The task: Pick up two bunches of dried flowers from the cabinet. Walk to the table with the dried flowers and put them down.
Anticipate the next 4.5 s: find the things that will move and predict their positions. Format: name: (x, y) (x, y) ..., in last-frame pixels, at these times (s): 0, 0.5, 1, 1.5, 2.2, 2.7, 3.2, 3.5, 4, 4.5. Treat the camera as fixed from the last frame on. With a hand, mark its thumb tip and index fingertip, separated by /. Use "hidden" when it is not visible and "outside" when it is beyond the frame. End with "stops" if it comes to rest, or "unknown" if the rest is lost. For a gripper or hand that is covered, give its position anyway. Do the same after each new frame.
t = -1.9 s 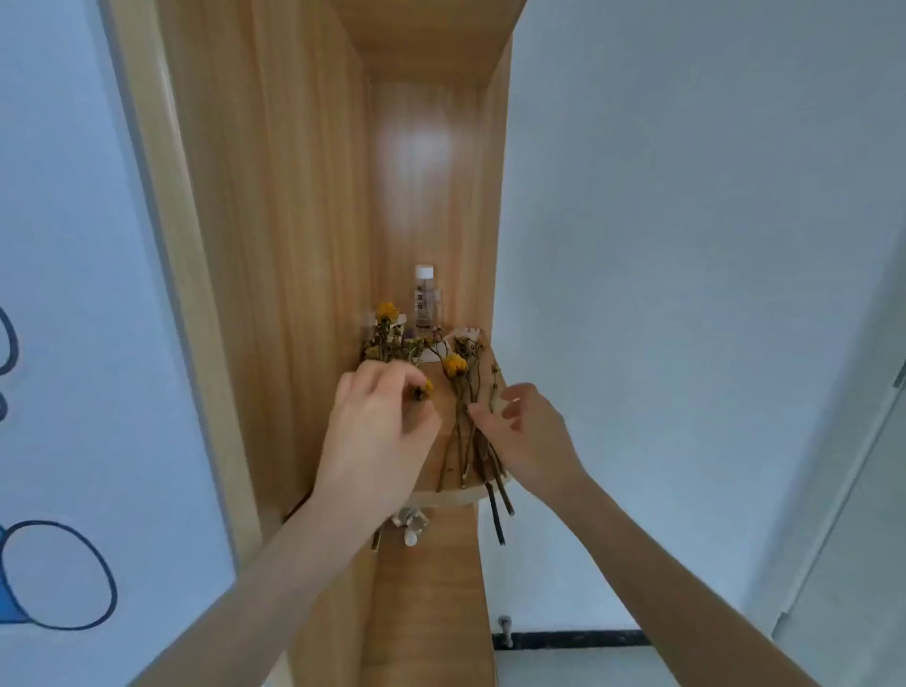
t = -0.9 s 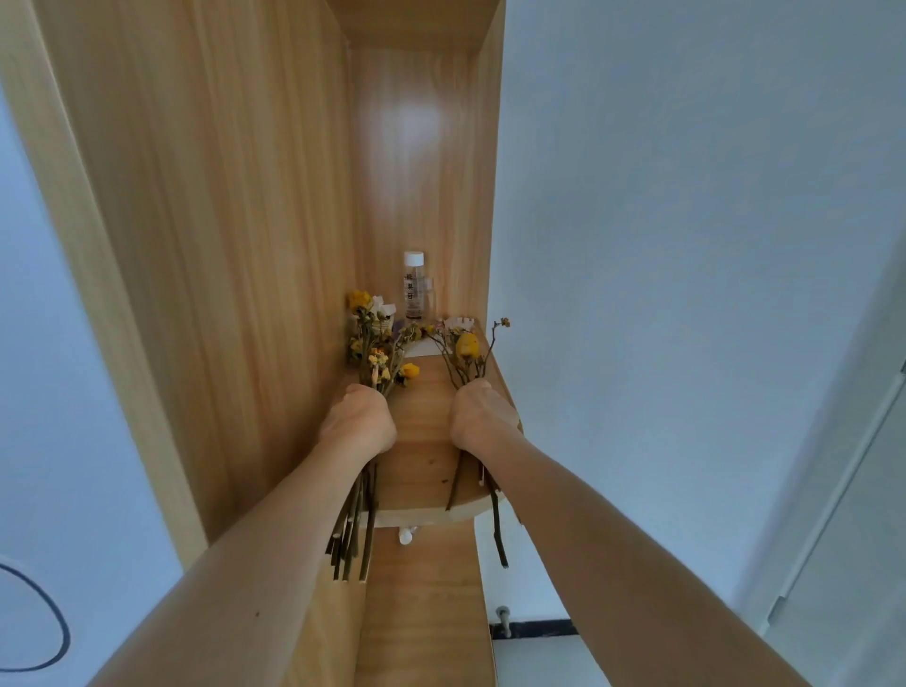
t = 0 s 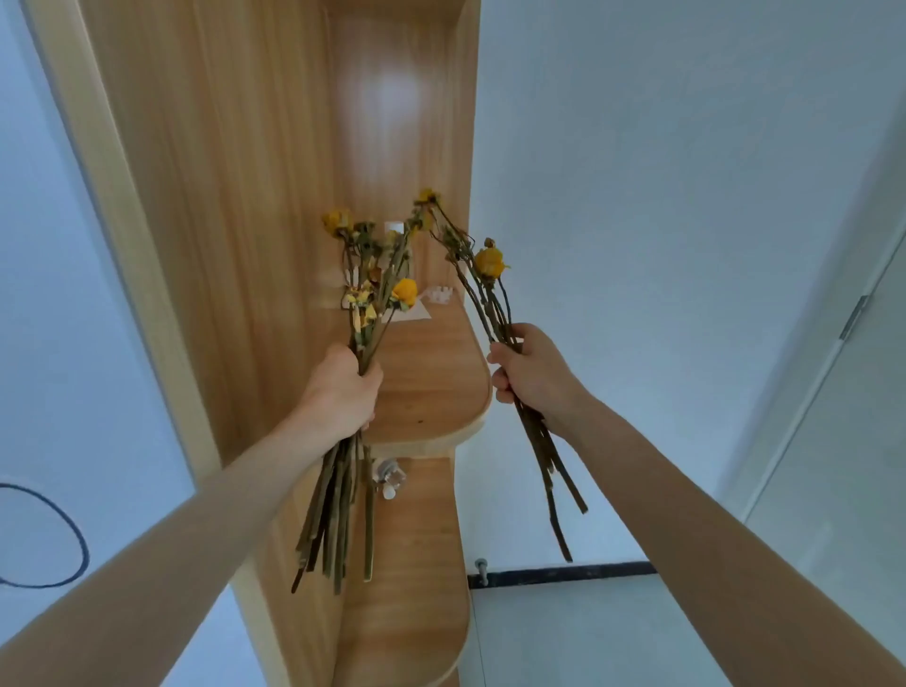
large bunch of dried yellow roses: (354, 375) outside outside outside outside hidden hidden hidden hidden hidden
small bunch of dried yellow roses: (510, 354) outside outside outside hidden hidden hidden hidden hidden hidden
left hand: (375, 358)/(364, 370) outside outside outside outside unknown
right hand: (493, 349)/(487, 341) outside outside outside unknown

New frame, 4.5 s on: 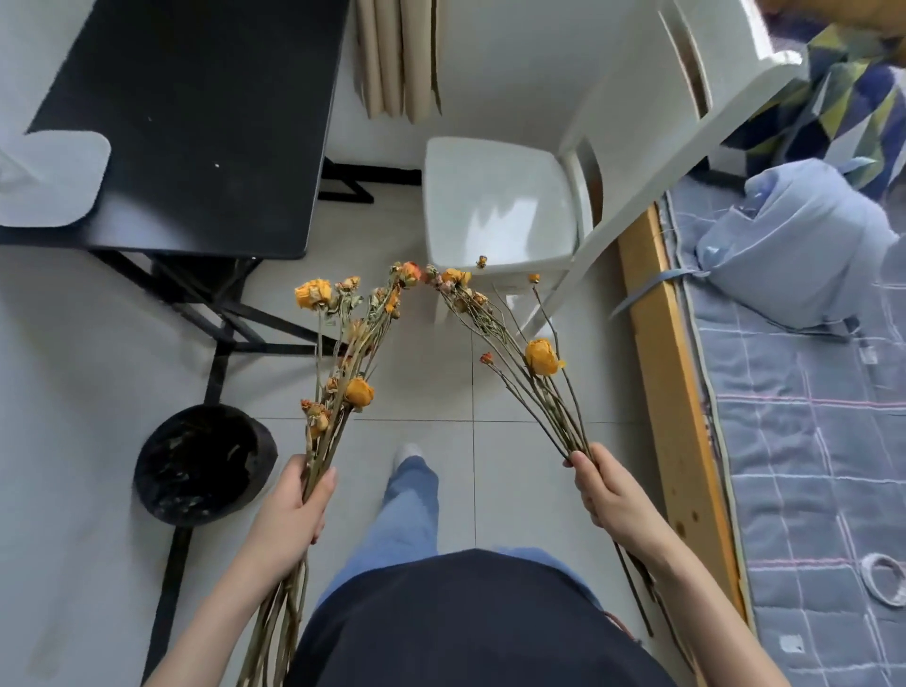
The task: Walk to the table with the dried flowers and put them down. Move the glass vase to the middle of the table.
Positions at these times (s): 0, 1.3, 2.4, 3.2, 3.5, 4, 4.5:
large bunch of dried yellow roses: (316, 460) (299, 156) (216, 32) (243, 23) stops
small bunch of dried yellow roses: (569, 436) (472, 93) outside outside stops
left hand: (337, 470)/(336, 470) (313, 123)/(316, 134) outside outside/(231, 4) outside/(219, 5) outside outside
right hand: (573, 452)/(566, 471) (476, 92)/(474, 113) outside outside outside outside outside

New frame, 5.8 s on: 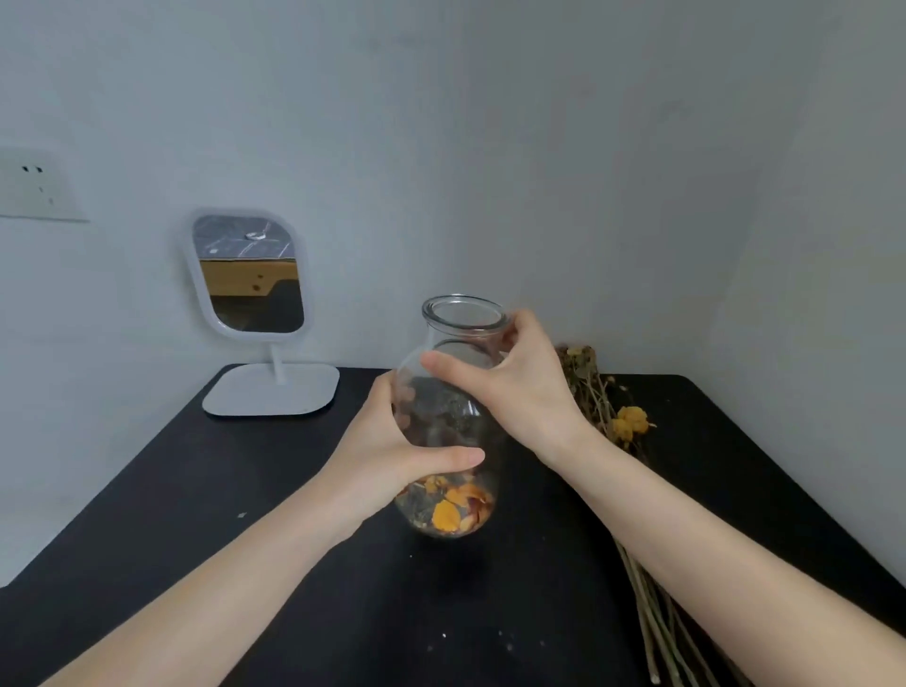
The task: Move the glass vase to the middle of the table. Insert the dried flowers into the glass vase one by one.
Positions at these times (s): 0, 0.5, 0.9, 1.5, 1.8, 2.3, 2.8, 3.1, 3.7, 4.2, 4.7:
large bunch of dried yellow roses: (623, 531) (623, 531) (623, 531) (623, 531) (623, 531) (623, 531) (623, 531) (623, 531) (623, 531) (623, 531) (595, 496)
clear glass vase with petals: (452, 422) (441, 447) stops
tall leafy dried rose stem: hidden hidden hidden hidden hidden (616, 487) (619, 483) (636, 473) (679, 460) (683, 468) (698, 471)
left hand: (485, 452)/(430, 366) (465, 479)/(417, 388) (465, 485)/(420, 393) (462, 500)/(441, 453) (600, 496)/(600, 479) (601, 472)/(589, 488) (594, 473)/(589, 488) (605, 458)/(607, 472) (606, 433)/(613, 438) (602, 459)/(602, 460) (598, 406)/(587, 415)
right hand: (420, 358)/(473, 325) (405, 394)/(460, 361) (407, 402)/(464, 370) (509, 384)/(528, 356) (645, 419)/(647, 414) (608, 438)/(617, 450) (604, 442)/(617, 448) (617, 432)/(626, 455) (644, 404)/(639, 418) (644, 411)/(644, 424) (655, 414)/(654, 430)

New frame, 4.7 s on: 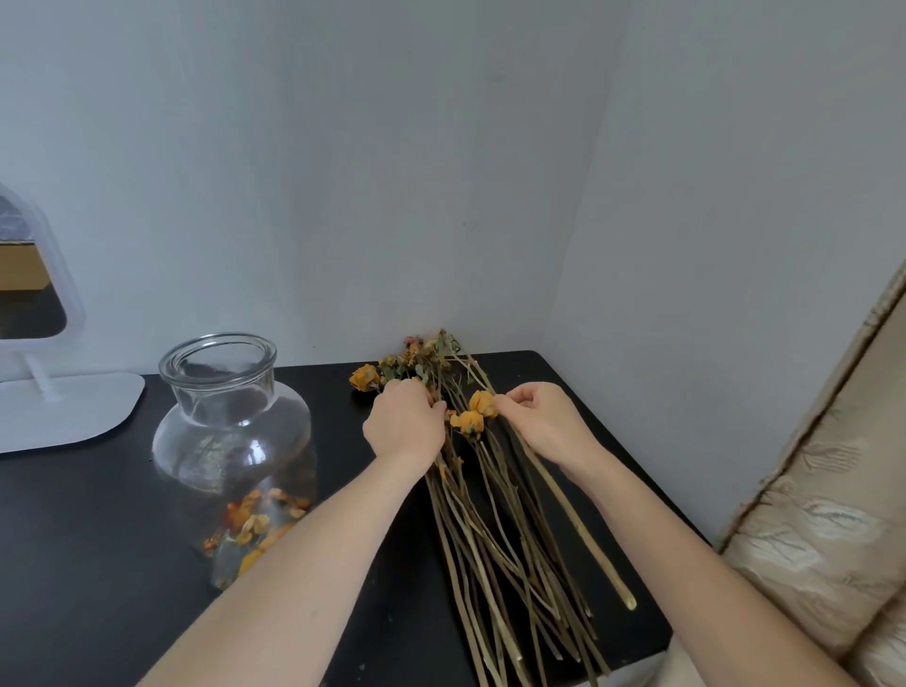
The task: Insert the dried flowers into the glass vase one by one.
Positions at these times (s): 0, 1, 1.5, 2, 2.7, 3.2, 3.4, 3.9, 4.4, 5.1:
tall leafy dried rose stem: (527, 446) (556, 436) (551, 445) (549, 456) (546, 479) (541, 479) (547, 485) (525, 419) (376, 91) (327, 10)
short forked dried rose stem: hidden hidden hidden (488, 561) (470, 553) (476, 521) (479, 470) (456, 365) (32, 160) (56, 161)
left hand: (439, 392)/(430, 401) (450, 387)/(437, 392) (450, 385)/(438, 392) (458, 399)/(446, 404) (405, 519)/(396, 568) (410, 463)/(423, 485) (432, 402)/(441, 431) (420, 273)/(421, 288) outside outside
right hand: (488, 394)/(488, 410) (522, 383)/(521, 391) (533, 388)/(529, 402) (526, 398)/(524, 413) (514, 418)/(514, 437) (508, 420)/(506, 435) (512, 420)/(509, 435) (503, 360)/(497, 375) (387, 61)/(373, 85) (330, 30)/(316, 50)

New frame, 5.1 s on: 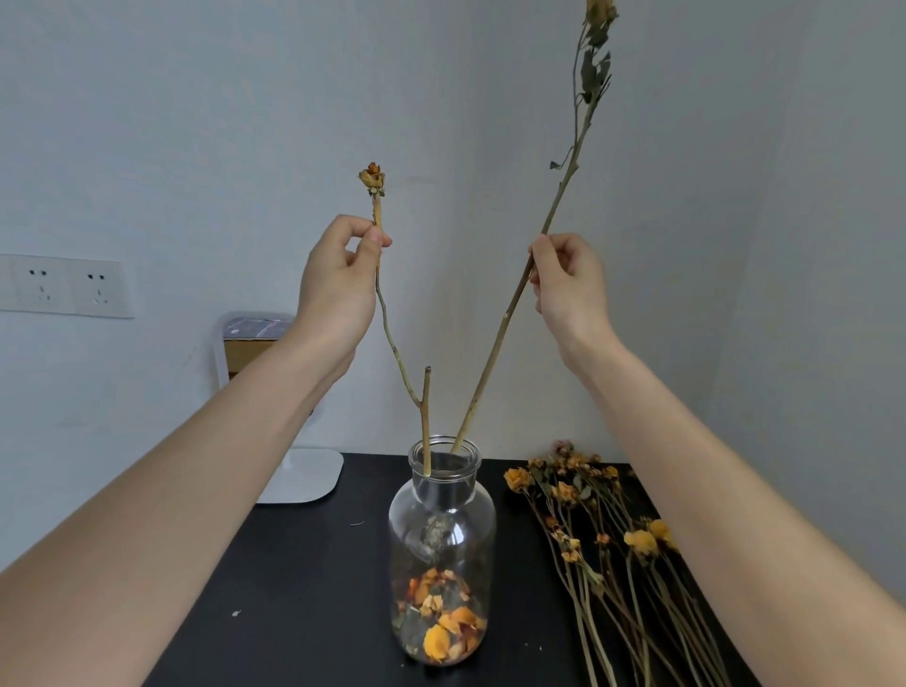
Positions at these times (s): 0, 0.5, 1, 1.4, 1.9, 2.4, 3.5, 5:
tall leafy dried rose stem: (545, 234) (508, 302) (471, 421) (472, 412) stops
short forked dried rose stem: (388, 333) (412, 399) (422, 505) (442, 496) stops
tall branched dried rose stem with several buds: hidden hidden hidden hidden (584, 622) (578, 623) (586, 558) (372, 244)
short curved dried rose stem with small buds: hidden hidden hidden hidden hidden (627, 635) (663, 571) (563, 421)
left hand: (369, 224)/(388, 238) (406, 316)/(414, 326) (445, 440)/(440, 443) (450, 454)/(435, 454) (589, 598)/(570, 588) (584, 597)/(578, 623) (591, 535)/(596, 549) (380, 270)/(397, 284)
right hand: (539, 239)/(531, 253) (502, 308)/(496, 321) (457, 434)/(466, 441) (485, 428)/(485, 431) (641, 551)/(635, 550) (594, 592)/(606, 593) (637, 521)/(633, 528) (563, 374)/(555, 383)

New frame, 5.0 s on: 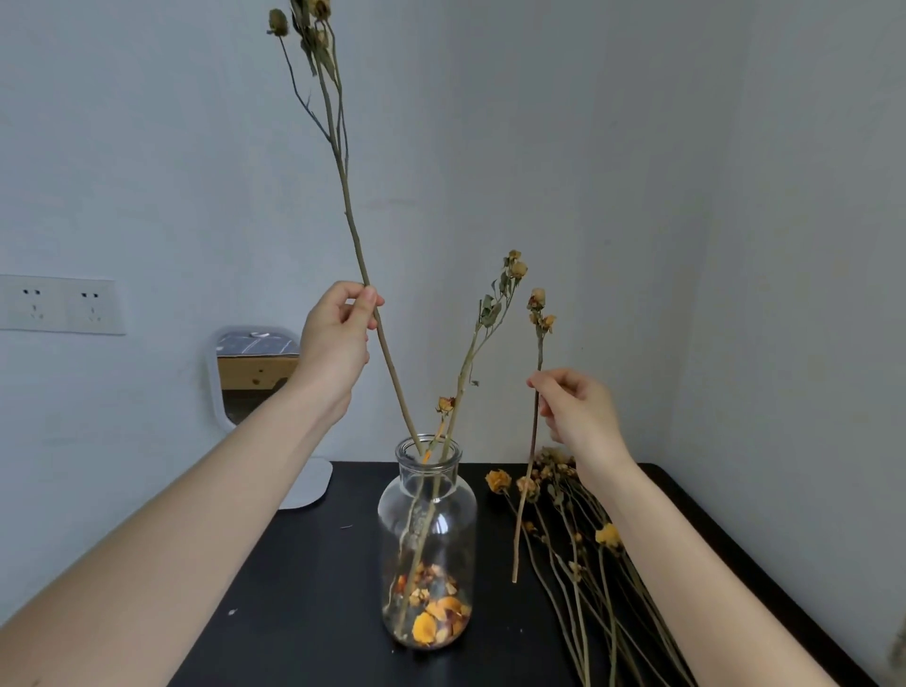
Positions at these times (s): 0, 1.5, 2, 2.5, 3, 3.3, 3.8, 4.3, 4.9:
tall branched dried rose stem with several buds: (361, 262) (395, 410) stops
short curved dried rose stem with small buds: (535, 418) (544, 346) (484, 395) (445, 475) stops
pale dried rose stem with single bud: hidden hidden hidden hidden hidden (581, 608) (579, 598) (575, 580) (561, 555)
thin dried stem with tiny orange bud: hidden hidden hidden hidden hidden hidden (605, 591) (608, 589) (622, 538)
left hand: (367, 285)/(383, 297) (442, 502)/(435, 453) (467, 488)/(436, 443) (465, 487)/(429, 440) (435, 521)/(388, 473) (534, 629)/(541, 628) (585, 560)/(572, 578) (576, 543)/(580, 563) (565, 525)/(569, 536)
right hand: (532, 374)/(525, 383) (572, 312)/(560, 318) (491, 367)/(483, 378) (449, 430)/(457, 442) (470, 434)/(473, 431) (556, 451)/(546, 463) (597, 562)/(605, 584) (600, 562)/(607, 587) (609, 511)/(608, 518)

